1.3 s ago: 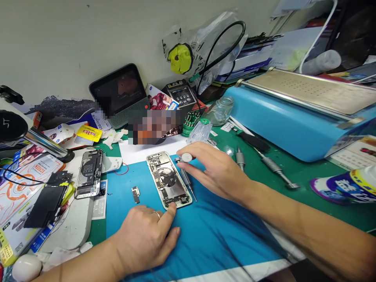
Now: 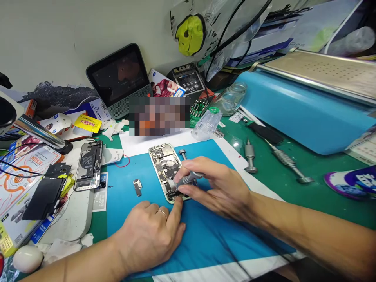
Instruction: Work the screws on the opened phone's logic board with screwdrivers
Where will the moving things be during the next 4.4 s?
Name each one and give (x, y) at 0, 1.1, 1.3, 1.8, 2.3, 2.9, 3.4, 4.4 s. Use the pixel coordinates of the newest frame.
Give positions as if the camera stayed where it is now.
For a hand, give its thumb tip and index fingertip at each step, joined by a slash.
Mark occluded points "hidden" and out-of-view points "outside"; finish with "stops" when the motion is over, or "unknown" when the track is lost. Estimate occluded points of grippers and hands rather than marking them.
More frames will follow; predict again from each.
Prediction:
silver-grey precision screwdriver: (188, 180) (183, 185) (183, 185) (183, 184) (182, 187) (180, 189) (178, 195) (178, 192)
left hand: (185, 223)/(181, 200) (185, 222)/(180, 204) (183, 223)/(180, 204) (184, 223)/(180, 203) (184, 222)/(180, 205) (184, 222)/(179, 206) (183, 220)/(173, 223) (182, 221)/(173, 225)
right hand: (181, 186)/(175, 169) (180, 195)/(174, 174) (179, 194)/(172, 173) (179, 192)/(173, 170) (178, 195)/(170, 174) (178, 198)/(171, 182) (180, 203)/(170, 191) (178, 196)/(166, 186)

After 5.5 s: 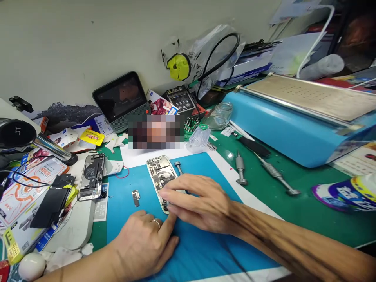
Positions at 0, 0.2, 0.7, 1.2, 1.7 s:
silver-grey precision screwdriver: (174, 199) (171, 199) (172, 206) (171, 200) (177, 192)
left hand: (175, 236)/(172, 229) (174, 235)/(170, 234) (176, 236)/(170, 236) (178, 237)/(173, 226) (180, 238)/(178, 213)
right hand: (173, 204)/(160, 197) (175, 205)/(159, 195) (172, 214)/(161, 202) (172, 207)/(160, 192) (176, 200)/(169, 175)

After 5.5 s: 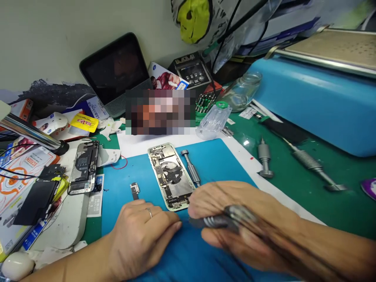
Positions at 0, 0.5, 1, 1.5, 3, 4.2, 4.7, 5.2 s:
silver-grey precision screwdriver: (214, 222) hidden (232, 183) (227, 177) (201, 160) (201, 156) (194, 177) (194, 177)
dark precision screwdriver: (192, 168) (192, 168) (192, 168) (192, 168) (192, 168) (203, 154) (205, 147) (210, 144)
left hand: (178, 221)/(178, 226) (172, 205)/(175, 205) (176, 201)/(181, 200) (170, 201)/(178, 199) (187, 238)/(180, 208) (186, 239)/(180, 209) unknown
right hand: (211, 229)/(198, 228) (208, 189)/(251, 163) unknown

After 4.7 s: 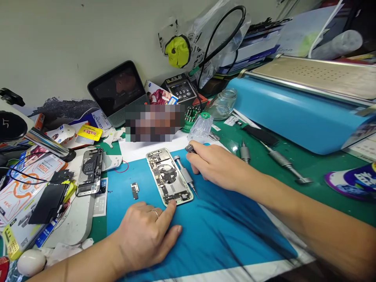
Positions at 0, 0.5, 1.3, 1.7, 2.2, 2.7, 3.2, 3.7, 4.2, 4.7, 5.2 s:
dark precision screwdriver: (191, 149) (193, 147) (197, 142) (197, 140) (198, 143) (198, 142) (196, 142) (195, 143) (195, 143) (195, 145) (176, 175)

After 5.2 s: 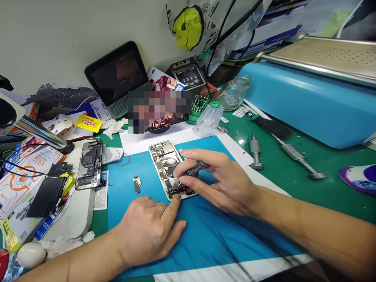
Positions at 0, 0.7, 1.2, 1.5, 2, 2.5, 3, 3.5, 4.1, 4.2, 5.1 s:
dark precision screwdriver: (193, 170) (185, 181) (184, 184) (184, 184) (183, 183) (185, 182) (185, 180) (193, 170) (198, 196) (199, 192) (204, 178)
left hand: (185, 222)/(180, 199) (184, 222)/(180, 201) (185, 222)/(180, 202) (186, 222)/(180, 202) (186, 222)/(180, 203) (186, 221)/(180, 201) (186, 223)/(180, 201) (183, 220)/(180, 199) (176, 208)/(170, 219) (177, 209)/(172, 216) (184, 218)/(168, 220)
right hand: (183, 180)/(179, 154) (181, 188)/(171, 168) (186, 188)/(172, 175) (186, 185)/(170, 177) (182, 188)/(171, 177) (185, 185)/(171, 172) (180, 188)/(168, 166) (186, 179)/(179, 150) (189, 206)/(179, 180) (192, 201)/(185, 179) (191, 189)/(197, 159)

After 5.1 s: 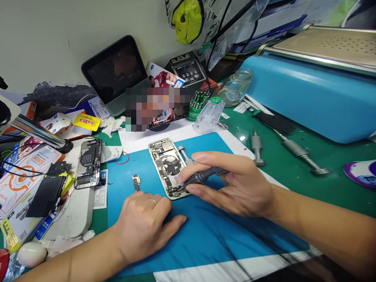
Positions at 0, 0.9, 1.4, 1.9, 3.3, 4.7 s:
dark precision screwdriver: (203, 175) (213, 216) (212, 210) (211, 203) (181, 176) (179, 175)
left hand: (184, 216)/(168, 218) (189, 230)/(177, 236) (190, 224)/(175, 239) (186, 226)/(185, 226) (185, 224)/(180, 201) (186, 224)/(180, 202)
right hand: (191, 186)/(196, 155) (196, 210)/(177, 200) unknown

